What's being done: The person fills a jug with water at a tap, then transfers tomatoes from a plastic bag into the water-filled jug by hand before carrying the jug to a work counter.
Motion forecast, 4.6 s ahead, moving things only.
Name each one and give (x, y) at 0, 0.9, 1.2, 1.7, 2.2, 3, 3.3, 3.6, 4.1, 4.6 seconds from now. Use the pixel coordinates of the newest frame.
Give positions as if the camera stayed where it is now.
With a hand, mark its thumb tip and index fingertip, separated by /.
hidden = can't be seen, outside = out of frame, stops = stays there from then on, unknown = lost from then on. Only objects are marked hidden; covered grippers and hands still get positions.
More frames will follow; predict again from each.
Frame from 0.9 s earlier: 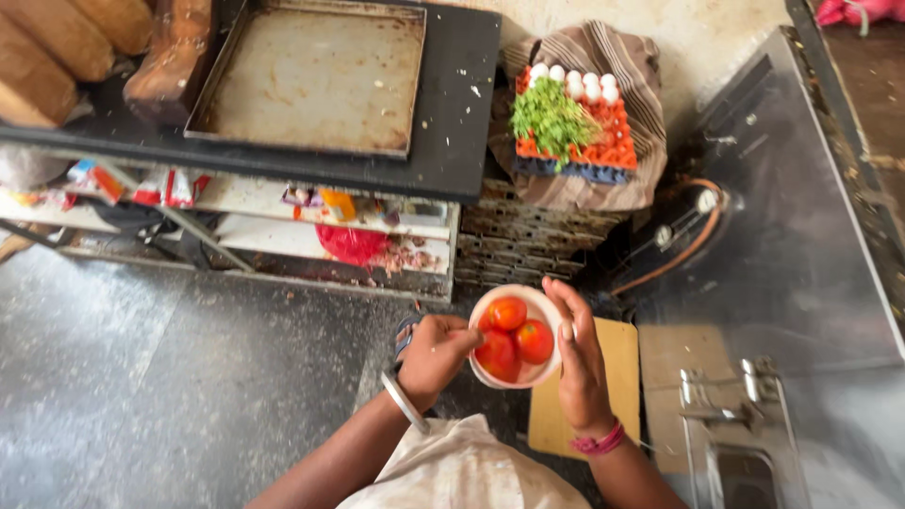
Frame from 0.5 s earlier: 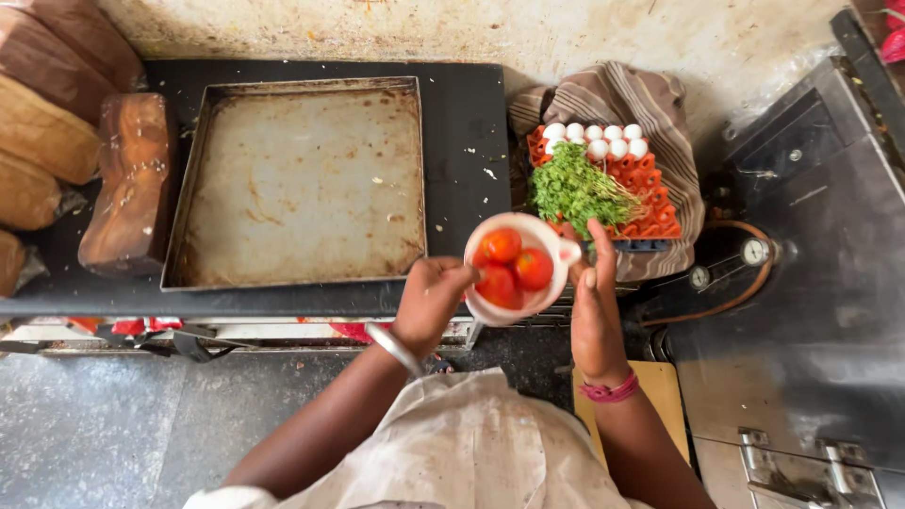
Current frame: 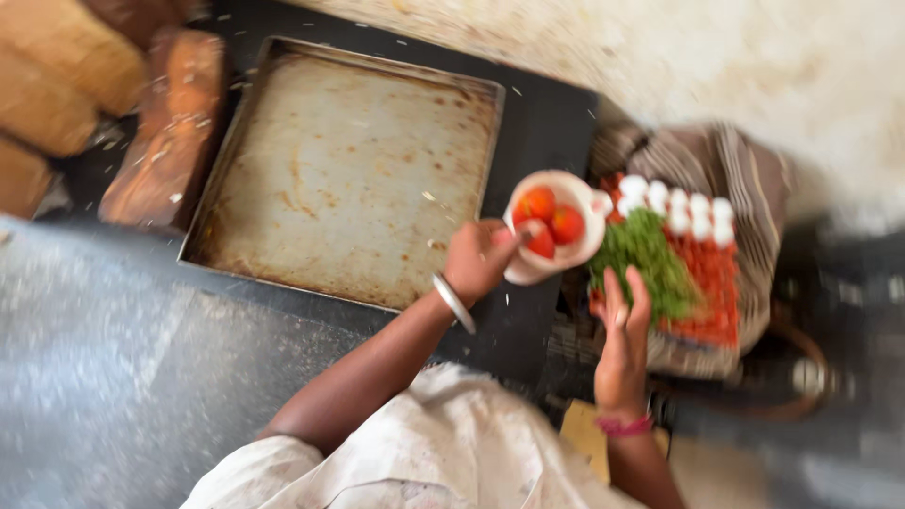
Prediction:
white plastic jug with pink handle, holding tomatoes: (552, 226) (530, 231) (530, 231) (530, 231) (530, 231) (530, 231) (530, 231) (530, 231) hidden hidden
dark brown wooden cutting block: (164, 130) (202, 130) (134, 120) (148, 152) (143, 148) (338, 179) (403, 177) (403, 177) hidden hidden
left hand: (515, 227)/(506, 244) (197, 140)/(117, 75) (66, 93)/(109, 84) (81, 123)/(91, 95) (27, 113)/(83, 88) (351, 232)/(397, 158) (484, 437)/(516, 430) outside outside outside
right hand: (624, 315)/(629, 276) (347, 271)/(346, 260) (348, 289)/(351, 278) (341, 279)/(343, 268) (359, 263)/(360, 255) (441, 443)/(442, 421) (528, 467)/(528, 449) outside outside outside

